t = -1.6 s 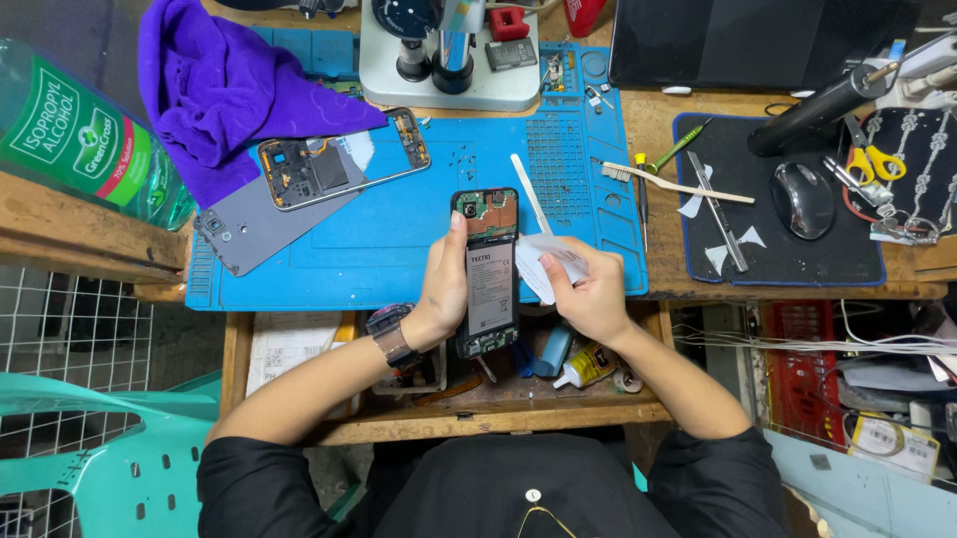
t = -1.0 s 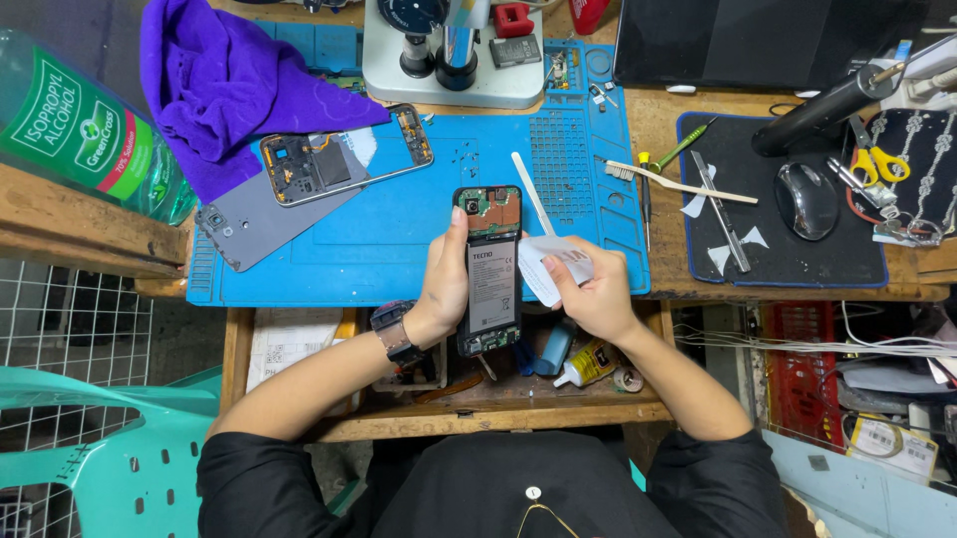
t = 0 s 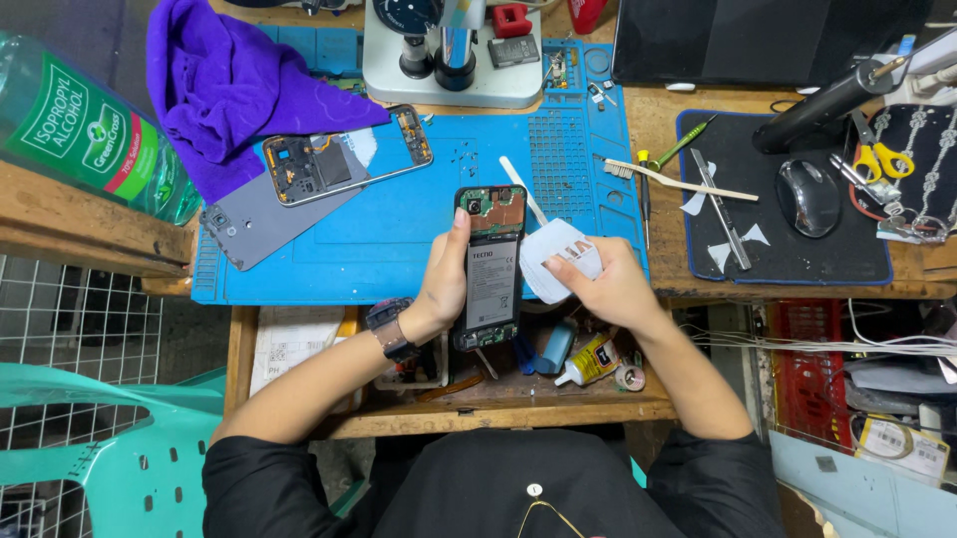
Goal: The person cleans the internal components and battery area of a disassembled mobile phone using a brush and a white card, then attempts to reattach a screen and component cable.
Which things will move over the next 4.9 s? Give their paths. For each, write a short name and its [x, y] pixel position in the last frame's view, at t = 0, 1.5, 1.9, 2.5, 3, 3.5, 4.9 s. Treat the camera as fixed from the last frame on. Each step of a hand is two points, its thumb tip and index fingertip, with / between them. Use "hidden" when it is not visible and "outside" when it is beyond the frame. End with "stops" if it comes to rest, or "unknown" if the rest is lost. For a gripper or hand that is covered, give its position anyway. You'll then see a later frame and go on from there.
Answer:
opened black phone with exposed battery: [489, 269] [489, 271] [483, 265] [482, 262] [476, 252] [483, 263] [484, 262]
white plastic pry card: [558, 259] [542, 280] [543, 276] [541, 268] [540, 290] [540, 285] [550, 289]
left hand: [459, 213]/[510, 232] [455, 214]/[517, 234] [442, 199]/[511, 224] [443, 197]/[513, 229] [424, 193]/[502, 212] [438, 200]/[506, 216] [441, 202]/[509, 215]
right hand: [552, 264]/[546, 261] [539, 266]/[534, 257] [534, 267]/[530, 262] [533, 255]/[533, 251] [533, 278]/[527, 273] [535, 273]/[532, 266] [533, 288]/[536, 283]

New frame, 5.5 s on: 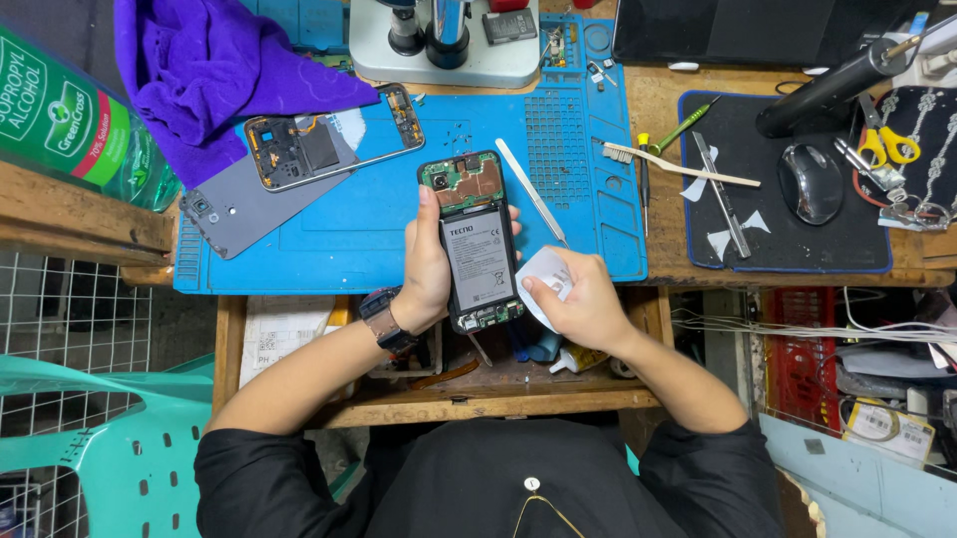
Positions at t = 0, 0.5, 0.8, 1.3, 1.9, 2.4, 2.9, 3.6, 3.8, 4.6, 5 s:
white plastic pry card: [546, 284] [545, 283] [548, 273] [547, 293] [552, 287] [552, 284] [550, 285] [543, 282] [541, 282] [537, 262] [537, 251]
left hand: [420, 187]/[498, 197] [428, 188]/[504, 204] [434, 192]/[507, 207] [401, 178]/[485, 182] [398, 192]/[487, 181] [415, 214]/[480, 190] [436, 221]/[486, 194] [450, 210]/[492, 193] [461, 211]/[497, 198] [472, 212]/[505, 215] [468, 206]/[494, 208]
right hand: [527, 280]/[531, 284] [527, 277]/[529, 279] [529, 267]/[531, 270] [528, 290]/[532, 292] [533, 281]/[530, 278] [536, 276]/[533, 268] [537, 281]/[543, 277] [529, 281]/[532, 277] [526, 274]/[529, 270] [527, 246]/[529, 246] [523, 235]/[528, 236]

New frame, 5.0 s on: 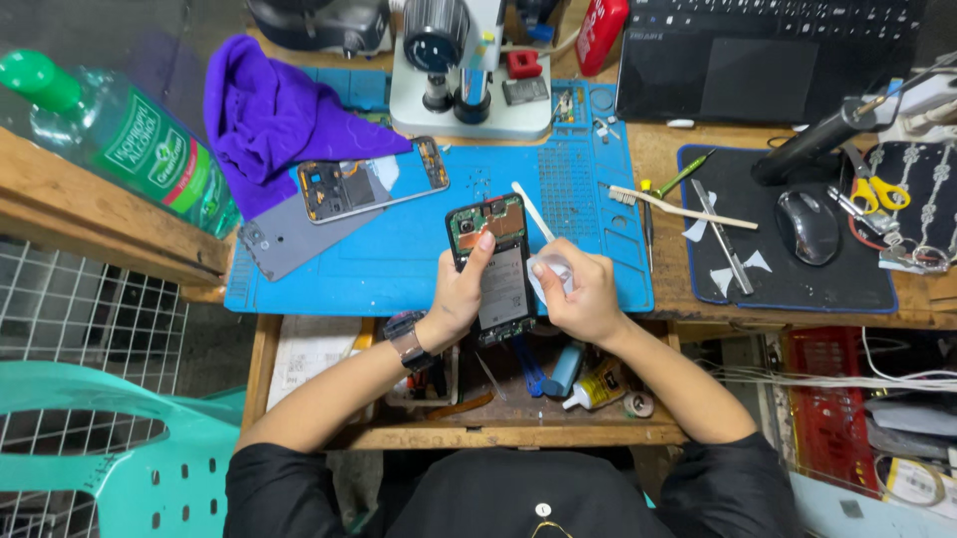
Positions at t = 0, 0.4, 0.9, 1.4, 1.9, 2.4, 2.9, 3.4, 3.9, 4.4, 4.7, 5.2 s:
white plastic pry card: [547, 278] [564, 271] [567, 275] [564, 277] [564, 276] [553, 281] [550, 278] [543, 284] [553, 282] [527, 311] [568, 287] [602, 240]
left hand: [486, 238]/[509, 242] [507, 253]/[534, 247] [505, 253]/[537, 250] [499, 246]/[532, 251] [516, 259]/[525, 251] [510, 251]/[519, 244] [505, 257]/[514, 246] [504, 248]/[515, 244] [497, 235]/[518, 247] [482, 229]/[516, 240] [466, 225]/[508, 234] [460, 228]/[534, 240]
right hand: [535, 264]/[539, 265] [544, 263]/[544, 255] [544, 271]/[543, 258] [541, 275]/[542, 268] [542, 270]/[543, 271] [536, 273]/[541, 268] [535, 266]/[537, 266] [532, 270]/[536, 271] [540, 270]/[544, 269] [519, 305]/[520, 299] [549, 276]/[548, 281] [596, 233]/[611, 193]

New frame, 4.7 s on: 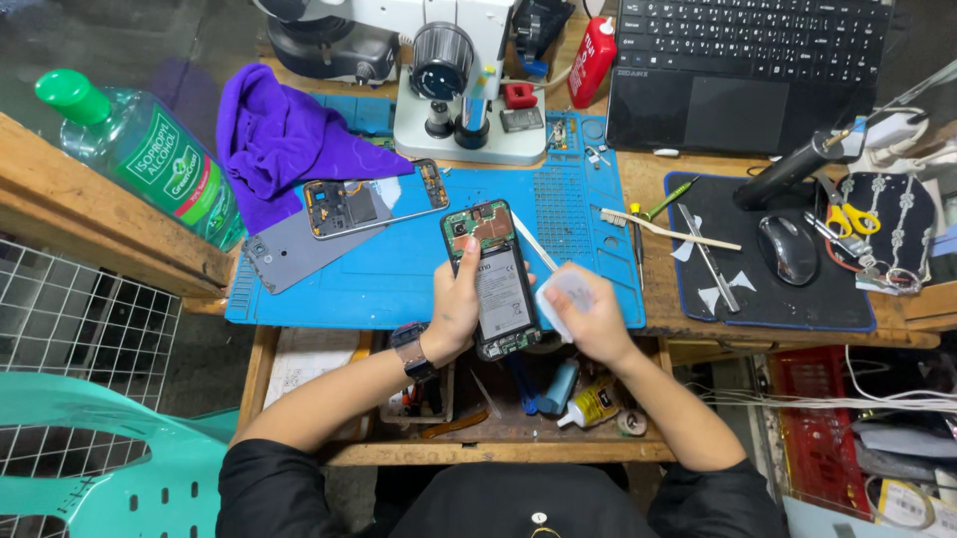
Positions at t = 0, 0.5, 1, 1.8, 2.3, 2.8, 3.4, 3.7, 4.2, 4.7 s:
opened black phone with exposed battery: [493, 279] [503, 290] [502, 286] [509, 307] [506, 304] [478, 308] [504, 299] [504, 299] [504, 296] [513, 287]
white plastic pry card: [567, 300] [599, 255] [569, 252] [569, 252] [569, 252] [569, 237] [642, 212] [599, 214] stops
cream toothbrush: [670, 233] [670, 233] [670, 233] [670, 233] [670, 233] [670, 233] [670, 233] [670, 233] [670, 233] [687, 221]
left hand: [469, 239]/[509, 250] [463, 243]/[534, 256] [459, 244]/[529, 258] [493, 247]/[543, 272] [502, 361]/[512, 252] [457, 351]/[501, 269] [496, 346]/[521, 264] [499, 345]/[523, 262] [503, 342]/[524, 252] [514, 331]/[540, 254]
right hand: [547, 291]/[547, 297] [593, 250]/[607, 212] [533, 311]/[557, 310] [553, 262]/[544, 225] [561, 309]/[564, 264] [555, 272]/[554, 241] [673, 236]/[670, 223] [641, 242]/[649, 226] [644, 251]/[650, 226] [687, 227]/[685, 213]

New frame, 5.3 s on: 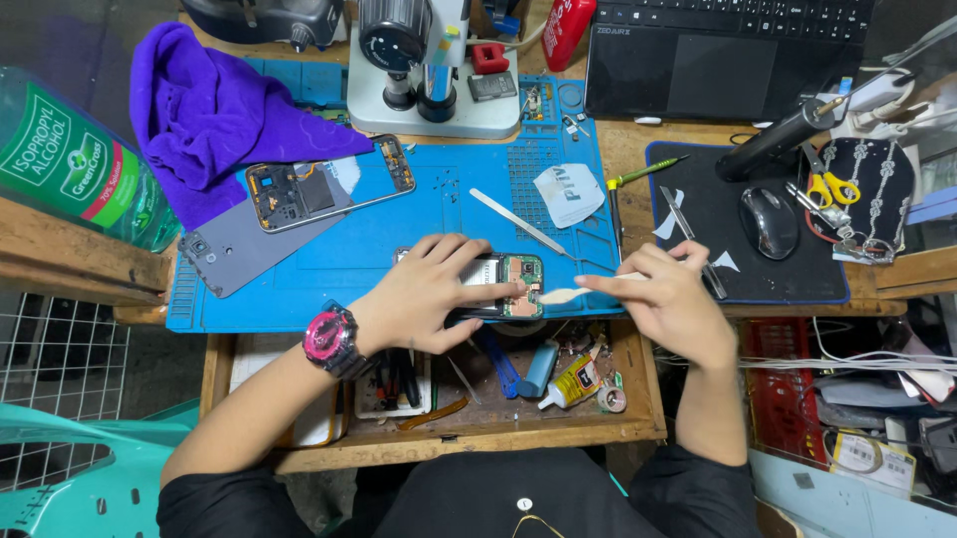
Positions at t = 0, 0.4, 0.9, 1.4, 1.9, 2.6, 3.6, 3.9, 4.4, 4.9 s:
opened black phone with exposed battery: [471, 285] [470, 285] [471, 283] [478, 284] [472, 285] [508, 269] [496, 302] stops
cream toothbrush: [616, 282] [609, 272] [631, 290] [690, 291] [646, 296] [557, 272] [578, 291] [588, 271] [576, 295] [541, 316]
left hand: [474, 325]/[522, 289] [475, 323]/[519, 287] [477, 322]/[522, 287] [472, 325]/[494, 238] [446, 328]/[459, 245] [486, 272]/[488, 216] [493, 303]/[503, 284] [492, 304]/[497, 289] stops
right hand: [623, 290]/[585, 282] [621, 284]/[582, 272] [628, 291]/[590, 281] [656, 278]/[642, 250] [598, 280]/[603, 244] [537, 273]/[534, 265] [603, 238]/[575, 228] [599, 227]/[575, 214] [583, 245]/[549, 223] [573, 275]/[533, 251]

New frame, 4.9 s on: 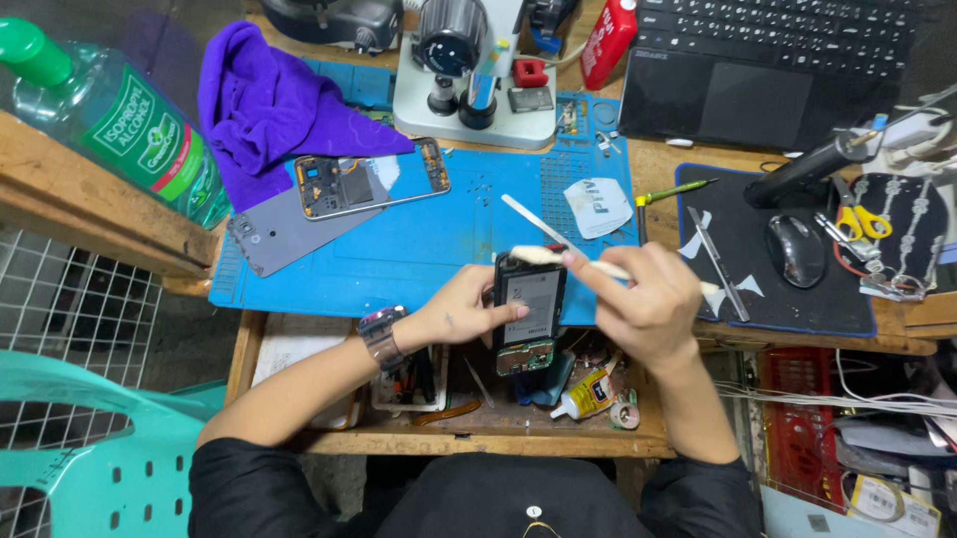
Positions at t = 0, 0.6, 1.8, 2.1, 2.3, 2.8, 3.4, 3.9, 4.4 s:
cream toothbrush: [613, 271] [680, 242] [616, 218] [607, 224] [631, 219] [629, 221] [625, 228] [629, 229] [630, 239]
right hand: [606, 283]/[570, 256] [654, 226]/[667, 231] [596, 204]/[596, 193] [591, 210]/[590, 195] [606, 200]/[612, 185] [603, 206]/[603, 195] [600, 218]/[621, 205] [612, 217]/[624, 211] [611, 224]/[622, 224]

